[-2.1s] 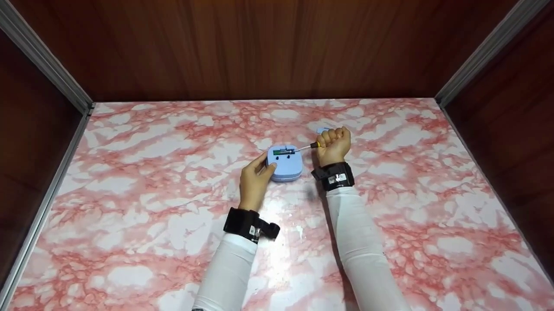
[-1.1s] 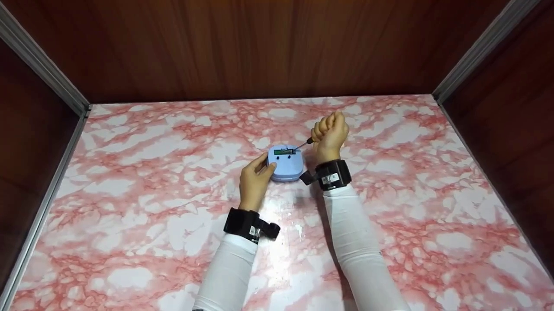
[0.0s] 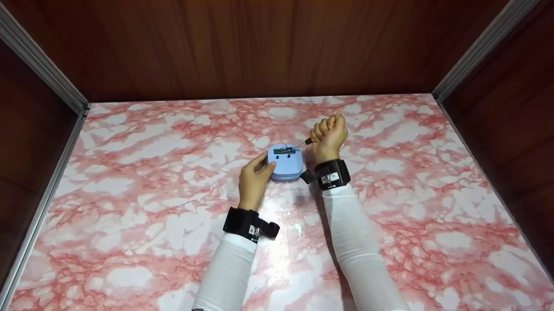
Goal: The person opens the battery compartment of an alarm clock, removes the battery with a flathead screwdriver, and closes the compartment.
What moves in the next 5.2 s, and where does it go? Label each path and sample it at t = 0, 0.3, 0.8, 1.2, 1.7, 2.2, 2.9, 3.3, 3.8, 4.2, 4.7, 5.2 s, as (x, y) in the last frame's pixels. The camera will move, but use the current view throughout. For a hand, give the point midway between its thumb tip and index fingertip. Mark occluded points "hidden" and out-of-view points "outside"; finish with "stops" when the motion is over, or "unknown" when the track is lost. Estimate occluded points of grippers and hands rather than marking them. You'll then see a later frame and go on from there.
yellow-handled flathead screwdriver: (313, 139) (315, 137) (317, 137) (318, 135) (331, 131) (349, 117) (344, 123) (340, 130) (336, 133) stops
right hand: (339, 119) (343, 118) (346, 116) (347, 115) (355, 113) (348, 117) (345, 122) (340, 129) (335, 133) (332, 135) stops

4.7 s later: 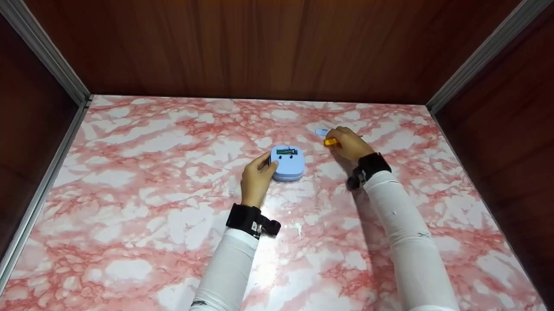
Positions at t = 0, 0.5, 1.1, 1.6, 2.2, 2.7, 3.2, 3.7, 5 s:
green and black battery: (287, 152) (287, 152) (287, 152) (287, 152) (287, 152) (287, 152) (286, 151) (283, 154) (283, 163)
left hand: (279, 153) (279, 153) (279, 153) (278, 153) (279, 154) (279, 155) (279, 155) (280, 157) (290, 164)
right hand: (331, 141) (332, 142) (333, 140) (323, 139) (297, 161) (292, 163) (293, 160) (293, 160) (296, 168)

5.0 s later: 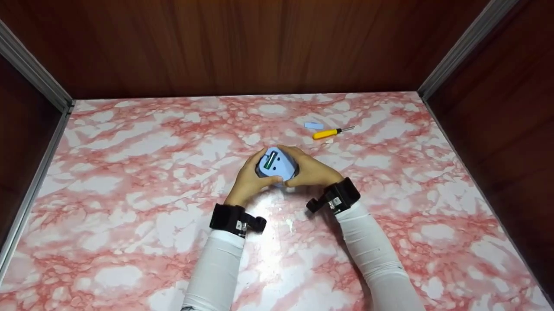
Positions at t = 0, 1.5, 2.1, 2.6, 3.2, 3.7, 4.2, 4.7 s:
green and black battery: (271, 160) hidden hidden hidden (270, 157) (275, 154) (278, 151) (289, 147)
right hand: (285, 163) (278, 158) (275, 159) (274, 159) (277, 157) (281, 155) (280, 153) (294, 146)

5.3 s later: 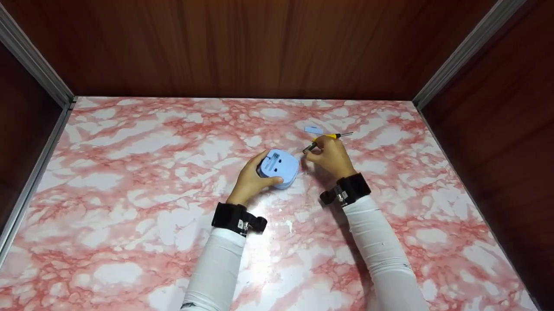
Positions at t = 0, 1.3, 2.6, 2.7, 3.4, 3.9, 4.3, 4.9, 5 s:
green and black battery: (309, 149) (336, 145) stops
right hand: (314, 147) (339, 145) (339, 145) (339, 145) (339, 144) (339, 143) (341, 143) (315, 157) (309, 159)

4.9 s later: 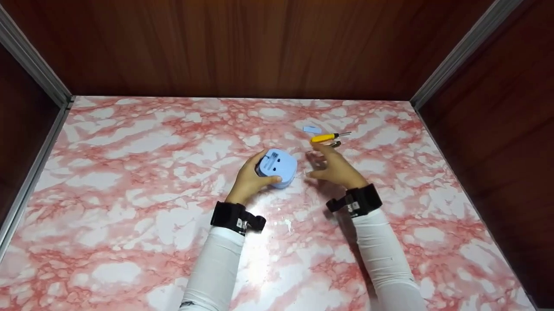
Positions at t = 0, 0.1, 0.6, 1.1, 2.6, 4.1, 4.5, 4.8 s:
left hand: (278, 160) (278, 160) (279, 160) (275, 160) (268, 154) stops
right hand: (313, 156) (308, 158) (293, 164) (293, 166) (293, 162) (311, 124) (311, 129) (310, 128)

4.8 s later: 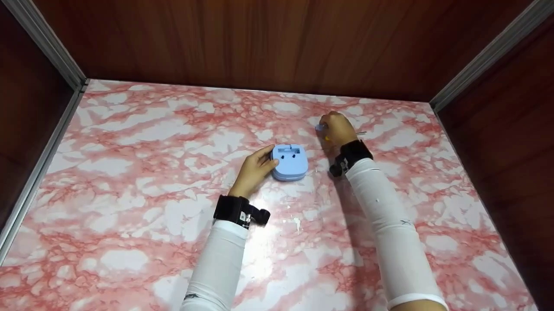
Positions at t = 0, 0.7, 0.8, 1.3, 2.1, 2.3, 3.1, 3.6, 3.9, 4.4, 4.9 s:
light blue battery cover: (321, 128) (316, 129) (314, 130) (301, 135) (289, 145) (286, 148) stops
right hand: (324, 126) (316, 128) (314, 128) (307, 130) (293, 139) (292, 141) (292, 145) stops

